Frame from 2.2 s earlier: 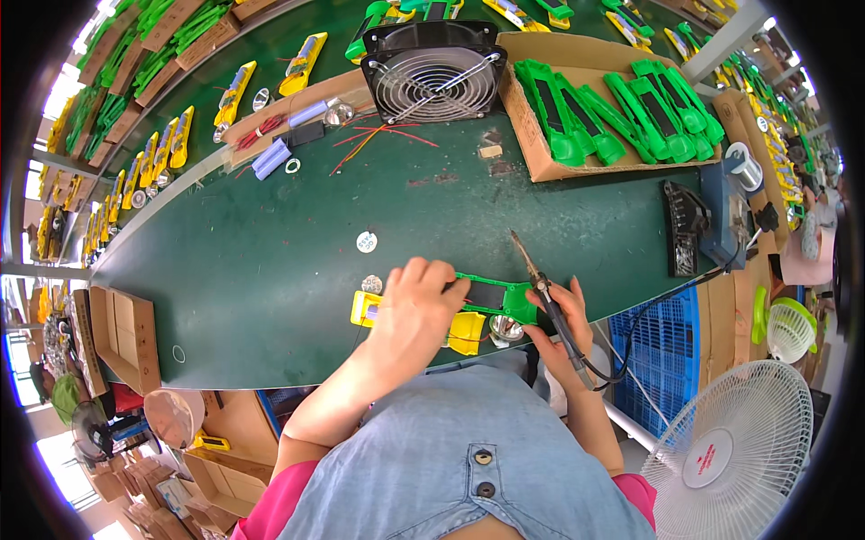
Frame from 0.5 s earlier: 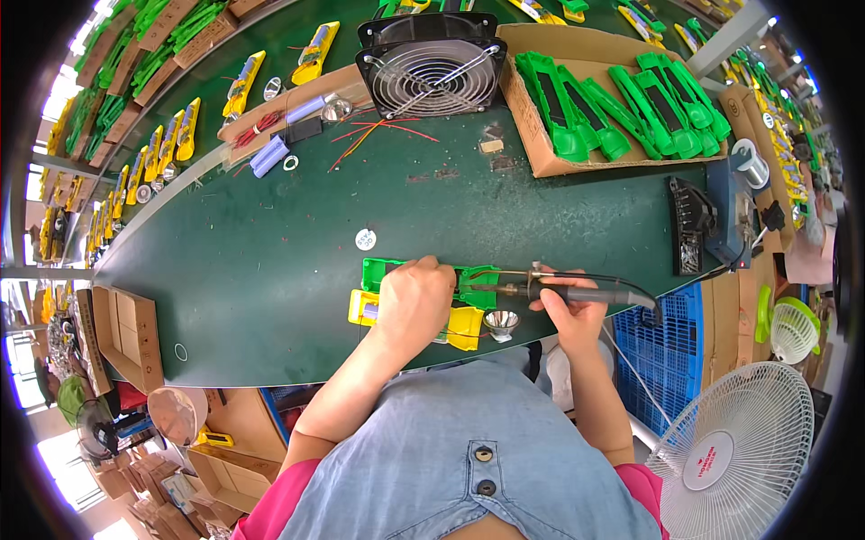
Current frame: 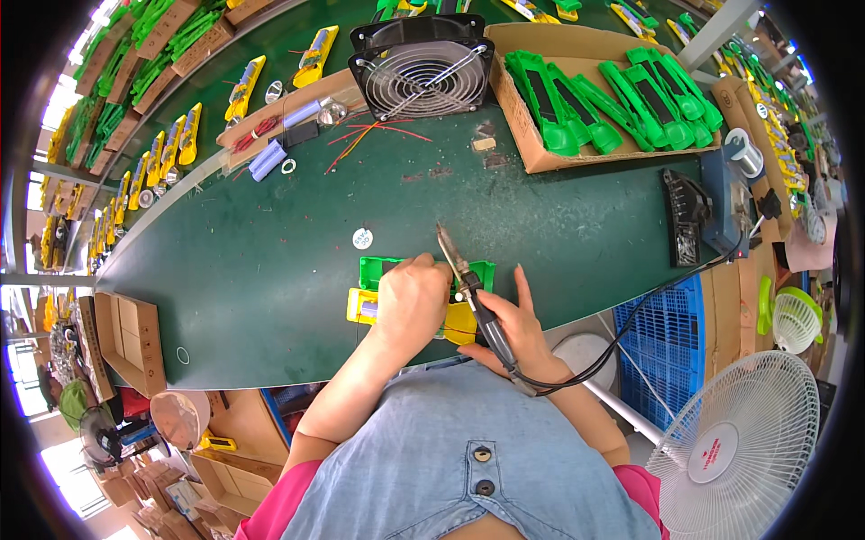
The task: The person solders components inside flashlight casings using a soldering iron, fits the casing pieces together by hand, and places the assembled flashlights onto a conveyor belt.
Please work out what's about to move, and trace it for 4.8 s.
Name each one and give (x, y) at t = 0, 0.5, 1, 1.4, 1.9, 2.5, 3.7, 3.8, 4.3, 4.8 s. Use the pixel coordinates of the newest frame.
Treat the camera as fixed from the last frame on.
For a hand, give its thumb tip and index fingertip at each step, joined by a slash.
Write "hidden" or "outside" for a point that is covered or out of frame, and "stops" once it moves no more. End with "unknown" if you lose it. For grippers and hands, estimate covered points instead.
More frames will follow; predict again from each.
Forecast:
soldering iron: (477, 300) (496, 279) (515, 303) (546, 327) (541, 326) (560, 322) (548, 333) stops
green flashlight casing half: (427, 275) (428, 250) stops
yellow flashlight casing with electronics: (412, 313) (426, 300) (426, 291) stops
left hand: (441, 285)/(441, 285) (418, 324)/(430, 310) (452, 307)/(451, 297) (440, 301)/(434, 297) (438, 301)/(433, 298) (436, 297)/(433, 293) (432, 315)/(438, 301) (432, 316)/(442, 302) (432, 326)/(443, 304) (431, 326)/(443, 306)
right hand: (466, 349)/(479, 290) (480, 328)/(492, 266) (507, 323)/(520, 299) (536, 325)/(546, 311) (528, 323)/(538, 309) (547, 323)/(559, 303) (531, 332)/(544, 316) stops

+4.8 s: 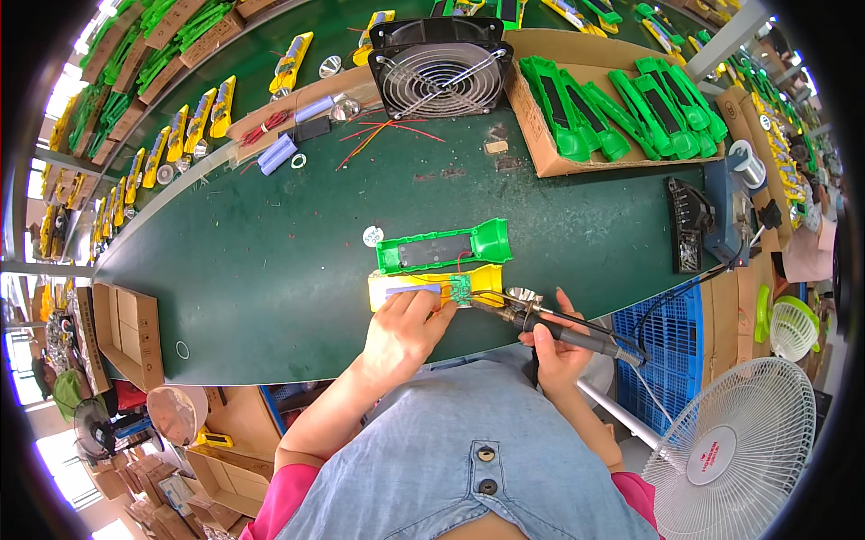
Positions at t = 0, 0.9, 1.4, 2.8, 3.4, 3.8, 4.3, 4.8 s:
soldering iron: (551, 329) (685, 209) (673, 133) (546, 279) (523, 292) (525, 290) (531, 292) (515, 277)
green flashlight casing half: (443, 248) (437, 255) (278, 38) stops
yellow flashlight casing with electronics: (435, 288) (435, 290) (291, 44) stops
green flashlight casing half: hidden hidden hidden (507, 241) (462, 278) (461, 274) (462, 284) (460, 285)
yellow flashlight casing with electronics: (291, 62) (291, 62) hidden (411, 304) (412, 322) stops
left hand: (440, 324)/(453, 305) (382, 275)/(381, 255) (279, 102)/(249, 89) (453, 333)/(444, 282) (448, 309)/(450, 284) (486, 327)/(494, 319) (405, 282)/(405, 283) (406, 284)/(408, 285)
right hand: (539, 329)/(550, 312) (665, 197)/(685, 175) (658, 155)/(674, 115) (548, 288)/(549, 265) (522, 299)/(526, 272) (518, 299)/(528, 274) (511, 297)/(514, 282) (498, 280)/(499, 271)

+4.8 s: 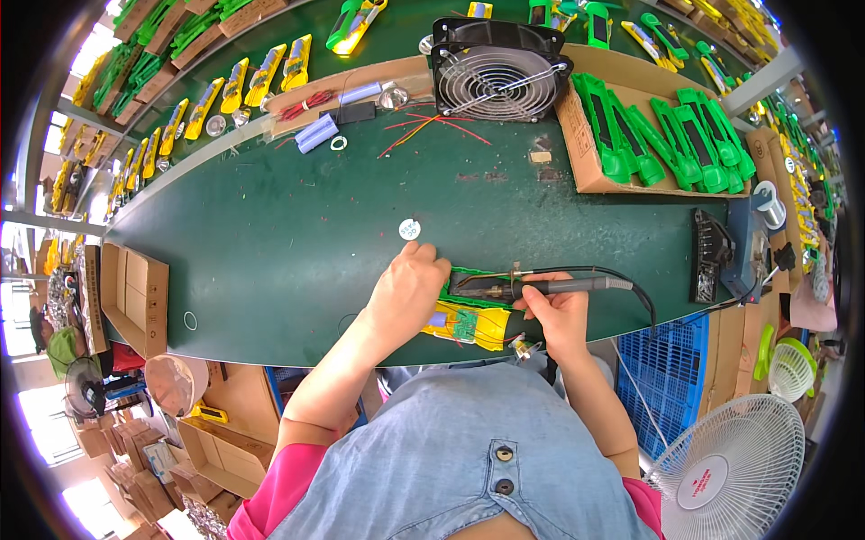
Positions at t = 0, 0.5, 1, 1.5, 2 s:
soldering iron: (543, 286) (568, 303) (568, 300) (571, 297) (544, 294)
green flashlight casing half: (489, 288) (487, 289) (491, 288) (492, 289) (466, 284)
left hand: (436, 281)/(438, 282) (434, 282)/(437, 284) (431, 283)/(433, 282) (480, 313)/(491, 304) (482, 307)/(487, 302)
right hand: (527, 288)/(529, 278) (554, 301)/(558, 287) (546, 320)/(569, 285) (547, 317)/(573, 281) (526, 313)/(546, 277)

